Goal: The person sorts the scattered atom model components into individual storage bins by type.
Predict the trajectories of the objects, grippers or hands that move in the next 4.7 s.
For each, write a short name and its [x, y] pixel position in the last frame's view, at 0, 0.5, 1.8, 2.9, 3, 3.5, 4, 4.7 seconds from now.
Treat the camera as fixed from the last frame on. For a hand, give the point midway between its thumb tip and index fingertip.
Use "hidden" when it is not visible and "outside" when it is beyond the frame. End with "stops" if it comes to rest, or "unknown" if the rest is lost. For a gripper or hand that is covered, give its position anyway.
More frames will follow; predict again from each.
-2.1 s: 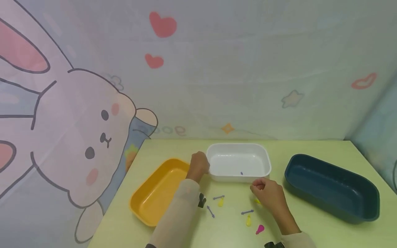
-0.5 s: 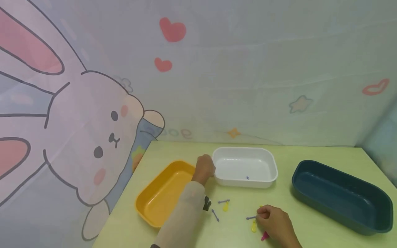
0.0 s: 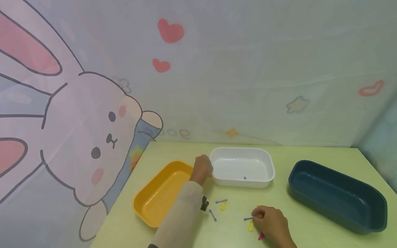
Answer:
purple bond stick: [249, 218] [250, 214] [250, 201] [250, 172] stops
right hand: [249, 211] [252, 210] [250, 200] [250, 173] [250, 172] [249, 169] [248, 166] [244, 168]

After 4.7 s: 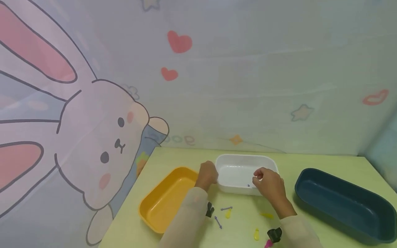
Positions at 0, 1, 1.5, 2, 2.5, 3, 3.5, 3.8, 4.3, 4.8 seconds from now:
purple bond stick: [226, 208] [226, 208] [226, 208] [226, 208] [227, 204] [226, 203] [225, 201] [226, 199] [229, 191] [237, 181]
right hand: [250, 174] [238, 184] [233, 190] [229, 195] [228, 198] [230, 201] [229, 200] [229, 198] [231, 191] [239, 180]

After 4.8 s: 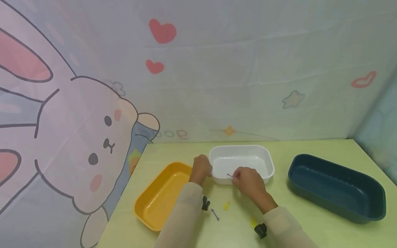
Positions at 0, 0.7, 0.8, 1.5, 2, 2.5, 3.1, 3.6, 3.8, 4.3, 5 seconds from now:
purple bond stick: [230, 176] [245, 163] [246, 162] hidden hidden hidden hidden [255, 179] stops
right hand: [232, 175] [247, 164] [247, 163] [247, 162] [244, 164] [238, 168] [231, 179] [225, 187] [223, 191] [219, 197] [213, 207]

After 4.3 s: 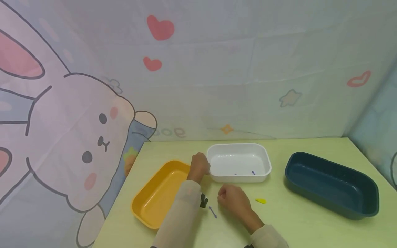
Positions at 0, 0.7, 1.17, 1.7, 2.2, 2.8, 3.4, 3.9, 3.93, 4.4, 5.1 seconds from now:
purple bond stick: [213, 212] [213, 212] [210, 212] [211, 212] [212, 209] [222, 188] [229, 173] [233, 169] [233, 168] [238, 164] [243, 165]
right hand: [218, 193] [212, 203] [210, 208] [214, 213] [213, 208] [221, 189] [228, 174] [232, 169] [232, 169] [236, 165] [238, 162]

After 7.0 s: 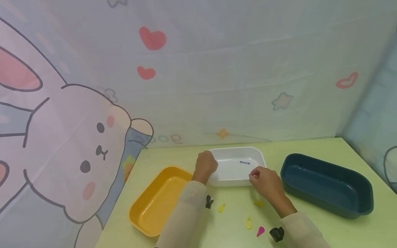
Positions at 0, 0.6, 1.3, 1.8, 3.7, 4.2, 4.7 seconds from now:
yellow teardrop model piece: [259, 203] [259, 203] [259, 203] hidden hidden [271, 199] [278, 192]
left hand: [209, 161] [228, 157] [249, 159] [266, 164] [274, 171] stops
right hand: [248, 173] [253, 178] [257, 188] [259, 196] [266, 199] [270, 197] [276, 190]

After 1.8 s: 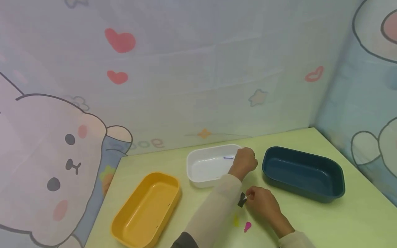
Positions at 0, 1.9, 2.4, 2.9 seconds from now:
yellow teardrop model piece: hidden hidden [254, 195] [260, 187]
left hand: [247, 160] [256, 166] stops
right hand: [244, 192] [250, 194] [254, 192] [259, 185]

